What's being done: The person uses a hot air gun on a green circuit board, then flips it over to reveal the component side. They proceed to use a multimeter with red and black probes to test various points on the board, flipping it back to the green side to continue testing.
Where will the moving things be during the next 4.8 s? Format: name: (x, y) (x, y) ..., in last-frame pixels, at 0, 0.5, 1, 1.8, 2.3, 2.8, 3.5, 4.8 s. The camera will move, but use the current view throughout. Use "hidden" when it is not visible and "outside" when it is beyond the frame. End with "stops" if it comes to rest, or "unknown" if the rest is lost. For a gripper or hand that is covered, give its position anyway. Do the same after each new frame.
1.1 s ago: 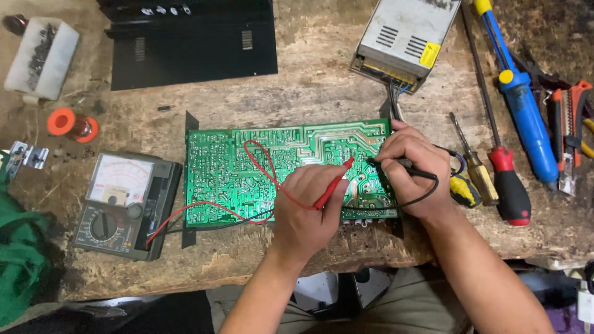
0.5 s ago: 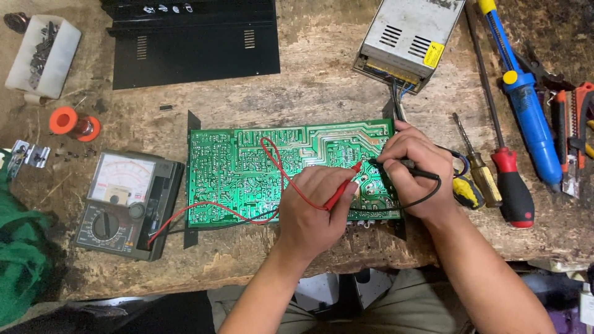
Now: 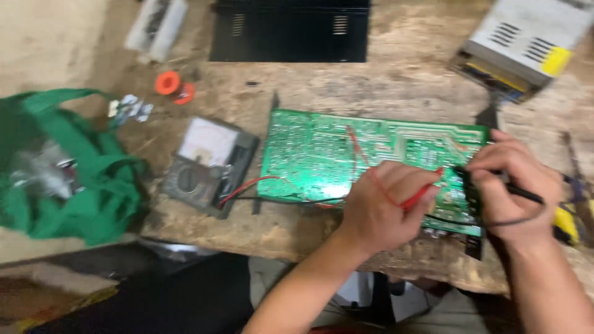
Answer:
black multimeter probe: (506, 186) (501, 186) (498, 175) (512, 190) (515, 189) (509, 186) stops

